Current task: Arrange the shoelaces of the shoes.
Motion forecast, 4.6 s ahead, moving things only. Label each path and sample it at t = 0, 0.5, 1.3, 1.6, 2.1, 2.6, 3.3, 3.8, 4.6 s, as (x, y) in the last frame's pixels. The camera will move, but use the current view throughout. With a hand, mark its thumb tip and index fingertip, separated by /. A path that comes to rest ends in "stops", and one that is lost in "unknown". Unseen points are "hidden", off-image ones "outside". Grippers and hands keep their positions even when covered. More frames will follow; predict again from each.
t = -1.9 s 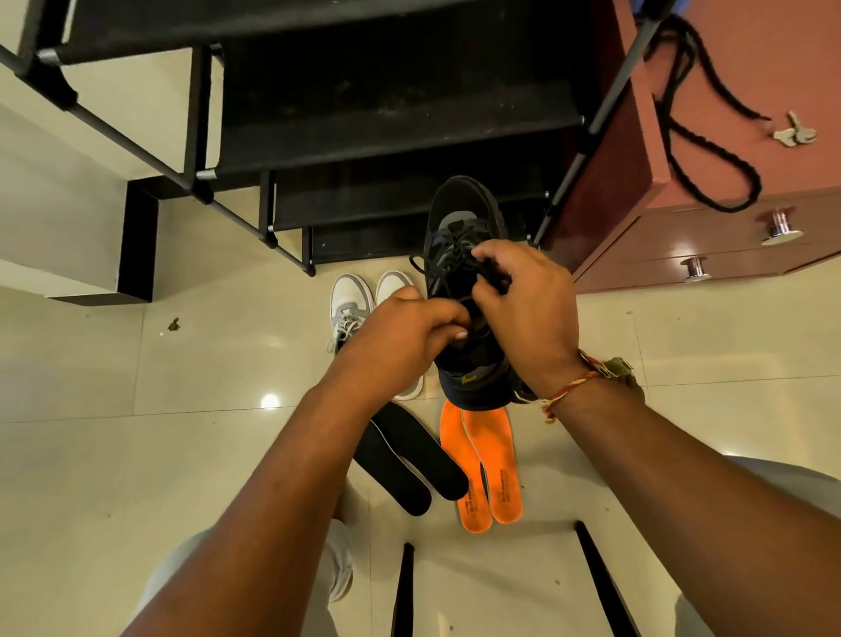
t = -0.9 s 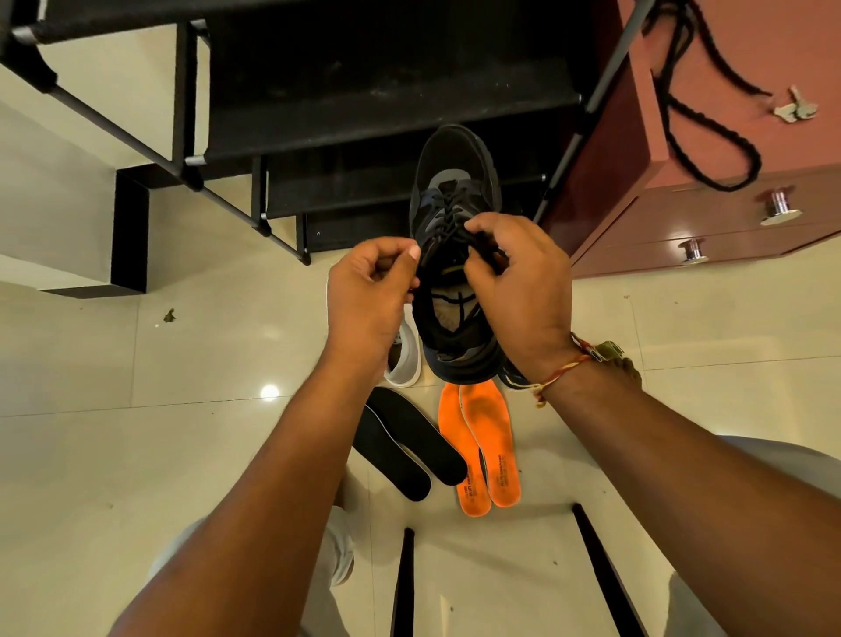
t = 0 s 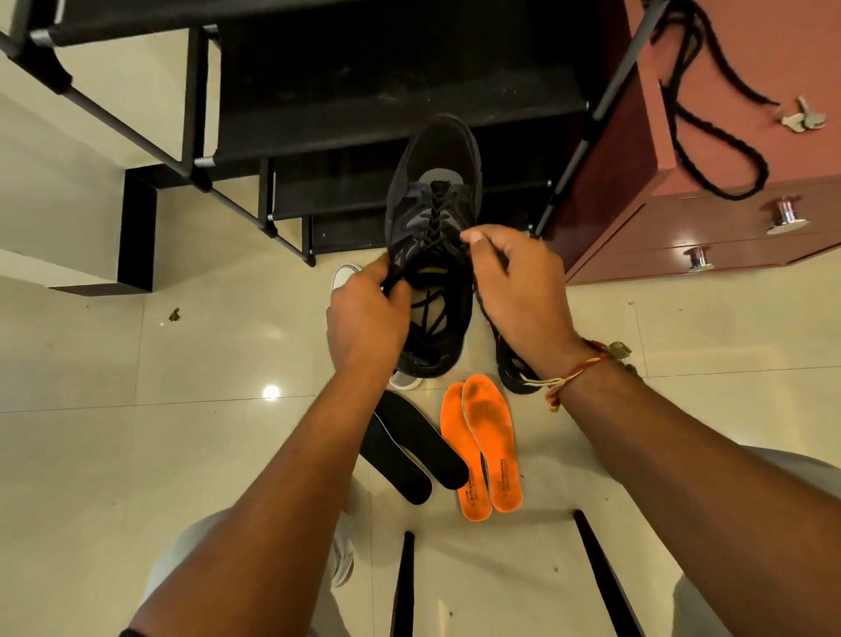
black sneaker: (432, 242) (375, 217) (428, 243) (427, 227) (427, 214) (405, 235) (422, 230) (449, 234) (456, 303)
left hand: (395, 275)/(396, 250) (337, 262)/(331, 229) (391, 279)/(392, 254) (390, 269)/(385, 242) (387, 262)/(383, 241) (373, 276)/(366, 248) (388, 277)/(383, 251) (409, 281)/(405, 253) (445, 338)/(429, 322)
right hand: (472, 236)/(464, 228) (480, 282)/(480, 297) (433, 302)/(448, 283) (430, 307)/(425, 315) (469, 248)/(473, 232) (464, 245)/(460, 249) (440, 275)/(436, 257) (446, 309)/(433, 308) (472, 337)/(487, 338)

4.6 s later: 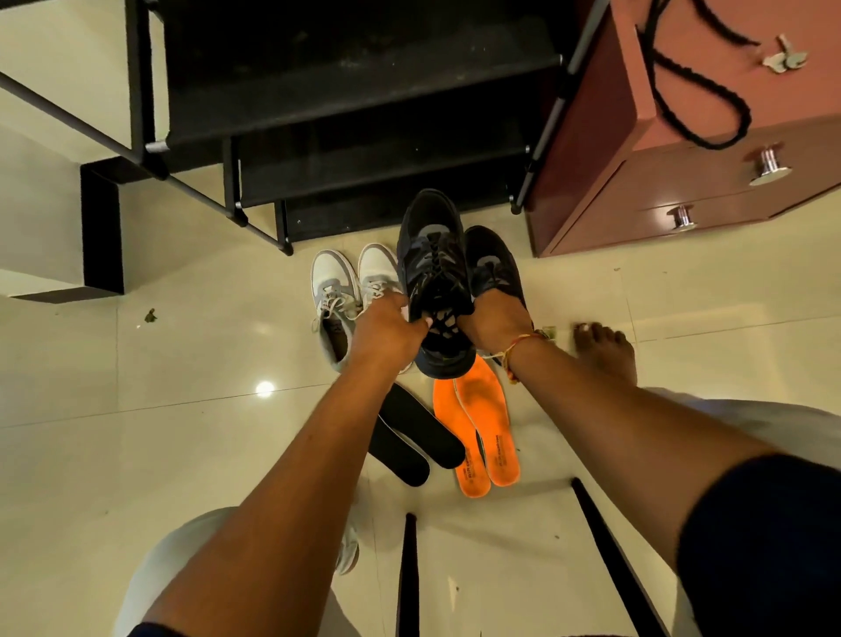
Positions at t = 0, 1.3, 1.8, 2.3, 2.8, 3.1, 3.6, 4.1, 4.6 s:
black sneaker: (436, 278) (457, 348) stops
white and grey sneaker: (380, 286) (370, 301) (361, 295) (392, 286) (367, 218) (409, 219) (411, 231) stops
left hand: (429, 316)/(412, 301) (362, 330)/(360, 314) (356, 317)/(355, 302) (402, 300)/(371, 296) (352, 283)/(349, 258) (382, 276)/(362, 232) (370, 263)/(361, 225) (358, 268)/(355, 231) (367, 255)/(356, 228)
right hand: (458, 314)/(473, 314) (377, 341)/(401, 344) (380, 330)/(399, 336) (425, 322)/(449, 335) (412, 299)/(432, 270) (444, 240)/(446, 213) (424, 255)/(441, 249) (467, 204)/(444, 227) (440, 221)/(480, 203)

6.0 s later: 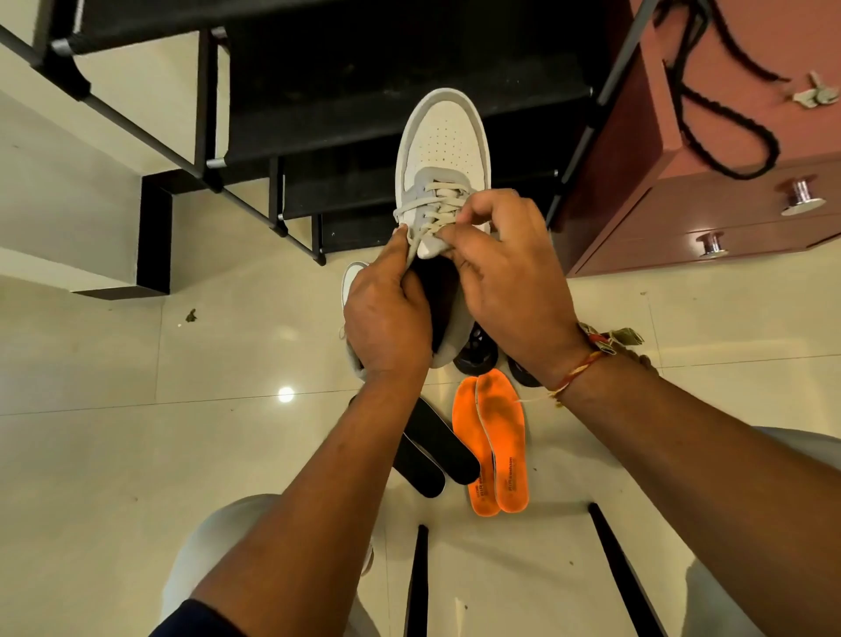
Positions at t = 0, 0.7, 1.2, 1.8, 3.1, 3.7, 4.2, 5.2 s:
white and grey sneaker: (440, 223) (429, 222) (417, 222) (442, 230) (439, 248) (434, 259) (461, 269) (464, 269)
left hand: (400, 259)/(394, 223) (404, 254)/(394, 231) (390, 254)/(392, 229) (409, 273)/(409, 219) (421, 275)/(401, 227) (421, 274)/(392, 220) (441, 277)/(409, 211) (433, 284)/(440, 275)
right hand: (452, 242)/(452, 228) (451, 259)/(466, 228) (438, 245)/(442, 219) (479, 203)/(478, 179) (483, 213)/(465, 243) (452, 250)/(467, 195) (446, 249)/(453, 248) (484, 214)/(478, 214)

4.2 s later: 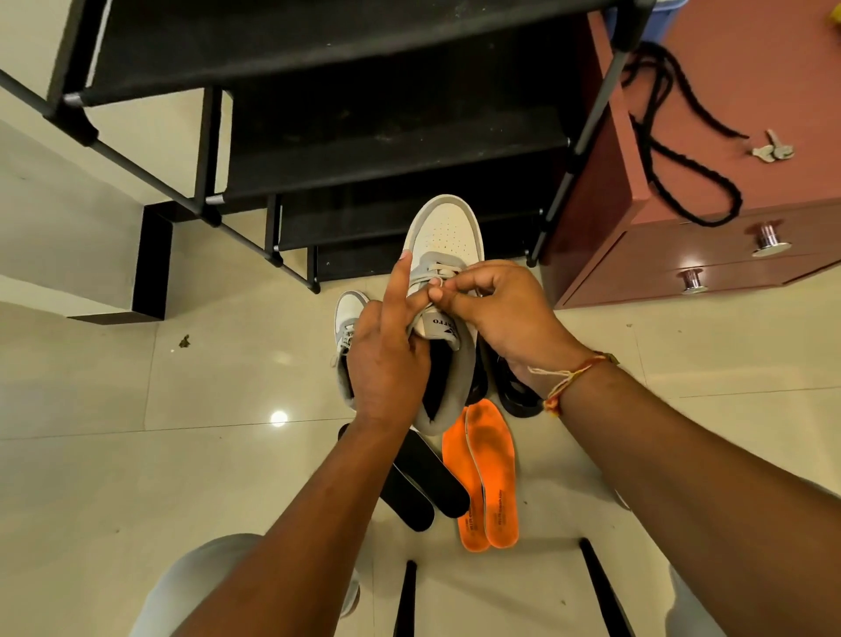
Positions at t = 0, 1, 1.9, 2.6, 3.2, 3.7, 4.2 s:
white and grey sneaker: (443, 309) (446, 309) (436, 359) (410, 317) (424, 325) (420, 326) (404, 321)
left hand: (425, 315)/(393, 255) (417, 322)/(424, 313) (410, 332)/(418, 314) (409, 318)/(411, 291) (406, 310)/(408, 285) (398, 305)/(399, 283) (395, 304)/(393, 283)
right hand: (429, 290)/(435, 289) (465, 257)/(459, 257) (474, 246)/(455, 237) (430, 365)/(431, 359) (441, 342)/(469, 284) (427, 330)/(453, 293) (425, 342)/(425, 347)

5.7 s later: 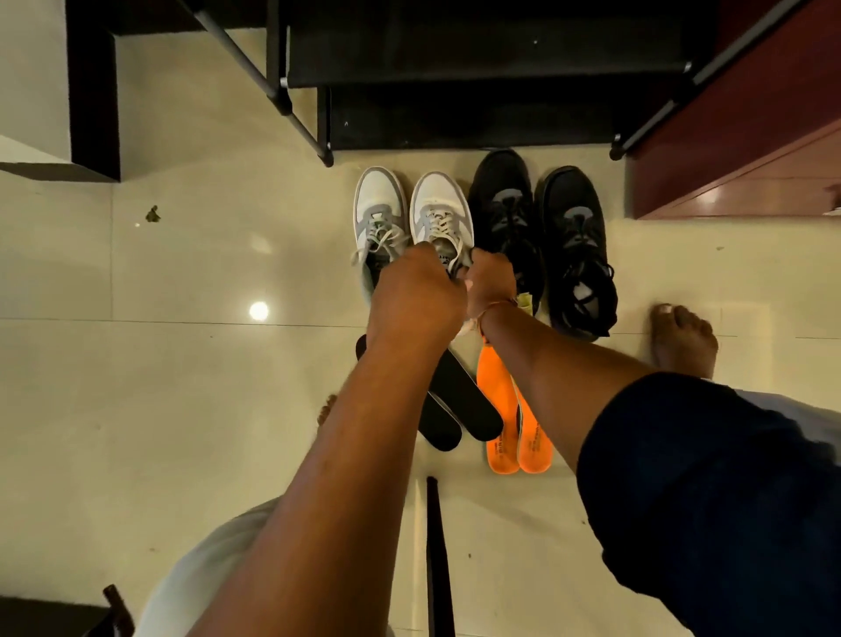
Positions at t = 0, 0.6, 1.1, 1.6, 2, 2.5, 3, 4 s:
white and grey sneaker: (443, 234) (437, 231) (474, 323) stops
white and grey sneaker: (380, 229) (380, 229) (370, 229) (361, 221) (441, 169) (765, 134) (649, 65) (625, 38)
left hand: (461, 272)/(441, 268) (428, 274)/(412, 274) (403, 271)/(388, 269) (373, 262)/(341, 244) (433, 271)/(416, 290) (678, 566)/(694, 483) (680, 139)/(578, 41) (553, 28)/(390, 32)
right hand: (461, 266)/(471, 261) (450, 251)/(466, 239) unknown

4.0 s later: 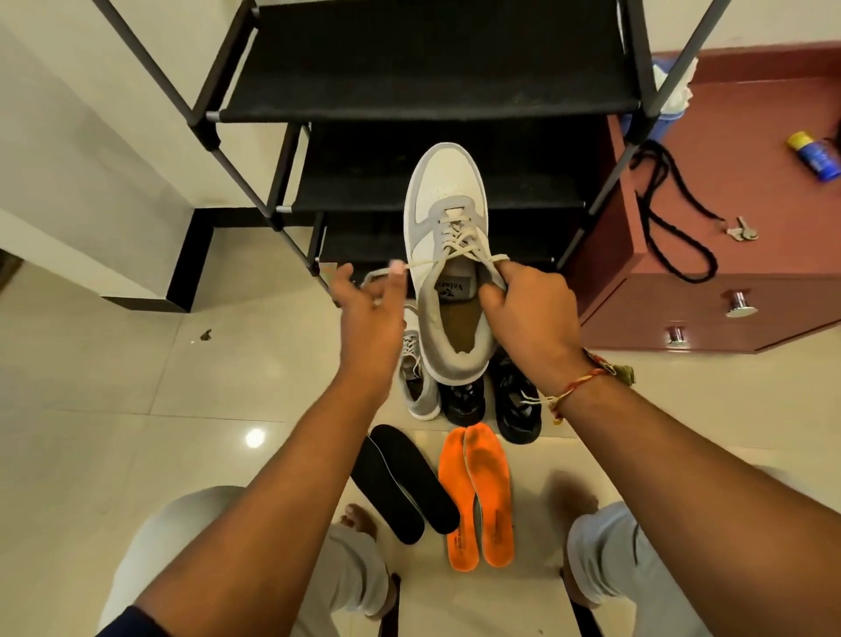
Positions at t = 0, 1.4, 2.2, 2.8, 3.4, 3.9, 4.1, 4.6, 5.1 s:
white and grey sneaker: (451, 260) (429, 251) (456, 276) (447, 294) (440, 302) (442, 287) (431, 285) (435, 277) (438, 286)
left hand: (399, 264)/(357, 259) (387, 292)/(356, 247) (427, 298)/(401, 261) (441, 291)/(424, 263) (408, 296)/(405, 263) (426, 299)/(413, 261) (402, 290)/(393, 260) (403, 291)/(385, 250) (408, 294)/(371, 242)
right hand: (491, 276)/(492, 280) (523, 219)/(499, 234) (454, 301)/(465, 287) (452, 284)/(453, 273) (429, 294)/(428, 281) (438, 293)/(432, 285) (422, 313)/(445, 266) (442, 305)/(443, 291) (455, 295)/(449, 301)

